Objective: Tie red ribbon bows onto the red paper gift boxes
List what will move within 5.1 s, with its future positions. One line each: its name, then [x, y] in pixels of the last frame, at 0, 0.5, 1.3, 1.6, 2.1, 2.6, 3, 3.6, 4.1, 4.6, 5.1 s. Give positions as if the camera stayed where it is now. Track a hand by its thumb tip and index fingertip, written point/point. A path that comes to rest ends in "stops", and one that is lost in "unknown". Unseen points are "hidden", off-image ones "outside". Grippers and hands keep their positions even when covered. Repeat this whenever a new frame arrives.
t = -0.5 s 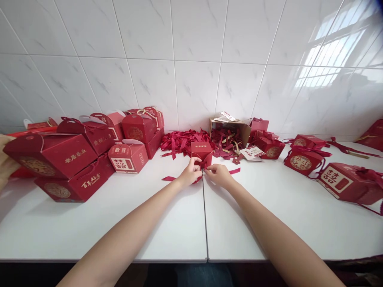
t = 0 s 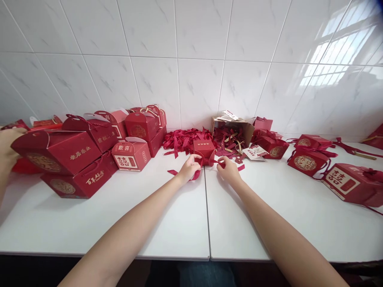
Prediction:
small red gift box with gold lettering: [203, 151] [205, 152] [209, 153] stops
red satin ribbon: [200, 170] [198, 174] [200, 174] [203, 176] [206, 179] [207, 177] [208, 176] [211, 175] [211, 176] [209, 177] [206, 178]
left hand: [201, 166]/[202, 159] [199, 158]/[198, 158] [203, 164]/[203, 163] [206, 173]/[203, 164] [209, 176]/[206, 166] [209, 175]/[206, 165] [208, 173]/[207, 163] [207, 173]/[205, 165] [212, 172]/[206, 166] [206, 169]/[202, 162] [198, 154]/[195, 151]
right hand: [219, 166]/[217, 162] [215, 164]/[213, 165] [211, 170]/[209, 171] [210, 169]/[208, 171] [210, 170]/[207, 172] [212, 170]/[209, 172] [209, 165]/[210, 168] [208, 161]/[212, 164] [211, 160]/[209, 162] [213, 160]/[210, 162] [209, 161]/[210, 165]

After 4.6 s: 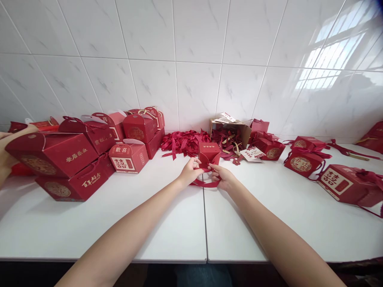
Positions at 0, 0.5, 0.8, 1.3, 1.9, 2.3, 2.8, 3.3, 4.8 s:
left hand: [204, 171]/[200, 164] [196, 156]/[193, 153] [195, 158]/[195, 153] [197, 170]/[197, 170] [206, 170]/[204, 171] [206, 170]/[205, 171] [208, 169]/[208, 171] [207, 167]/[207, 168] [212, 175]/[210, 171]
right hand: [211, 162]/[208, 163] [207, 163]/[207, 167] [208, 164]/[207, 167] [210, 164]/[208, 165] [207, 169]/[206, 174] [207, 170]/[213, 174] [208, 173]/[214, 173] [206, 172]/[212, 173] [207, 162]/[206, 169]

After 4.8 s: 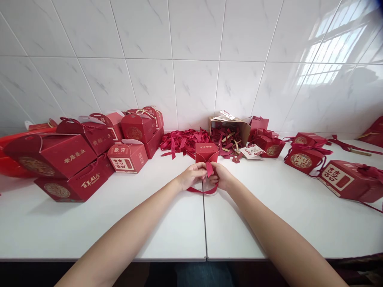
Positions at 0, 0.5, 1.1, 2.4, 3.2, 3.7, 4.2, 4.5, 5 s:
small red gift box with gold lettering: [206, 154] [202, 154] [206, 154] [207, 153] [207, 154] [207, 155] [208, 158] [206, 162] [201, 170]
red satin ribbon: [208, 171] [203, 172] [203, 171] [207, 187] [206, 189] [212, 181] [212, 161] [208, 157] [204, 157]
left hand: [210, 173]/[209, 170] [204, 163]/[202, 163] [203, 164]/[201, 163] unknown
right hand: [206, 161]/[205, 168] [206, 162]/[209, 167] [206, 161]/[207, 167] [208, 160]/[206, 166] [205, 163]/[212, 171] [215, 163]/[218, 169] [221, 159]/[225, 167] [219, 153]/[224, 161] [207, 164]/[207, 156]

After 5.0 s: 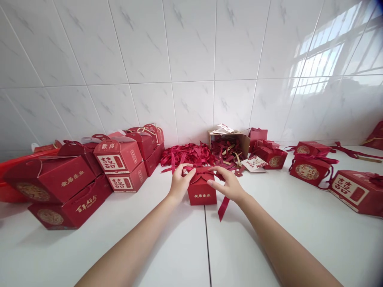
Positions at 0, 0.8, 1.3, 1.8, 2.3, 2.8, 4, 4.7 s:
small red gift box with gold lettering: [202, 187] [203, 183] [203, 183] [200, 182] [201, 183] [201, 182] [211, 189] [210, 190]
red satin ribbon: [205, 173] [205, 170] [205, 169] [203, 171] [203, 171] [204, 172] [216, 165] [207, 170]
left hand: [195, 169]/[193, 167] [200, 172]/[195, 163] [194, 167]/[195, 165] [192, 168]/[187, 177] [193, 166]/[189, 176] [191, 167]/[190, 175] [215, 169]/[213, 166] [197, 166]/[196, 164]
right hand: [208, 181]/[208, 172] [204, 183]/[206, 171] [204, 183]/[205, 172] [203, 184]/[204, 172] [205, 182]/[204, 173] [214, 167]/[210, 167] [219, 161]/[215, 160] [212, 165]/[212, 171]

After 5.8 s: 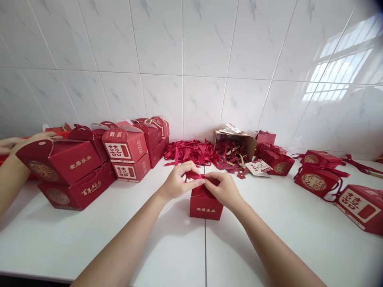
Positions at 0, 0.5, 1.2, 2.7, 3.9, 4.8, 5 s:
small red gift box with gold lettering: [206, 201] [198, 202] [200, 199] [198, 196] [205, 209] [203, 204] [204, 204]
red satin ribbon: [201, 178] [196, 176] [203, 174] [206, 179] [209, 195] stops
left hand: [204, 179]/[199, 180] [190, 160]/[188, 165] [206, 177]/[203, 174] [203, 178]/[203, 179] [202, 185]/[207, 186] [200, 175]/[201, 178] [202, 175]/[201, 180]
right hand: [205, 181]/[200, 182] [199, 175]/[204, 190] [205, 172]/[210, 172] [208, 171]/[204, 178] [216, 177]/[209, 172] [220, 188]/[204, 193] [220, 187]/[205, 193]

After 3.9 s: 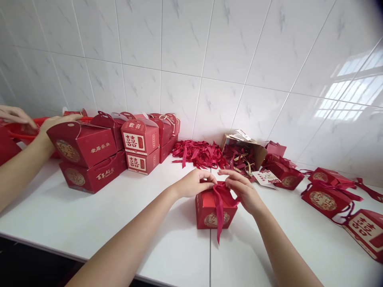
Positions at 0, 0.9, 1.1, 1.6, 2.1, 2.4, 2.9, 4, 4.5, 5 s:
red satin ribbon: [220, 196] [219, 195] [220, 196] [222, 196] [223, 192] [222, 190] [219, 189] [221, 188] stops
left hand: [214, 185]/[218, 187] [213, 175]/[212, 178] [215, 175]/[212, 180] [220, 183]/[213, 190] [220, 180]/[209, 188] [225, 178]/[218, 182] [225, 184]/[220, 186] [226, 187]/[222, 187] [228, 187]/[222, 189] [227, 188]/[218, 190]
right hand: [229, 179]/[221, 173] [231, 190]/[215, 193] [231, 189]/[216, 193] [228, 187]/[218, 195] [228, 186]/[219, 194] [230, 182]/[226, 182] [232, 178]/[234, 178] [230, 182]/[228, 178] [228, 185]/[224, 181] [234, 179]/[233, 177]

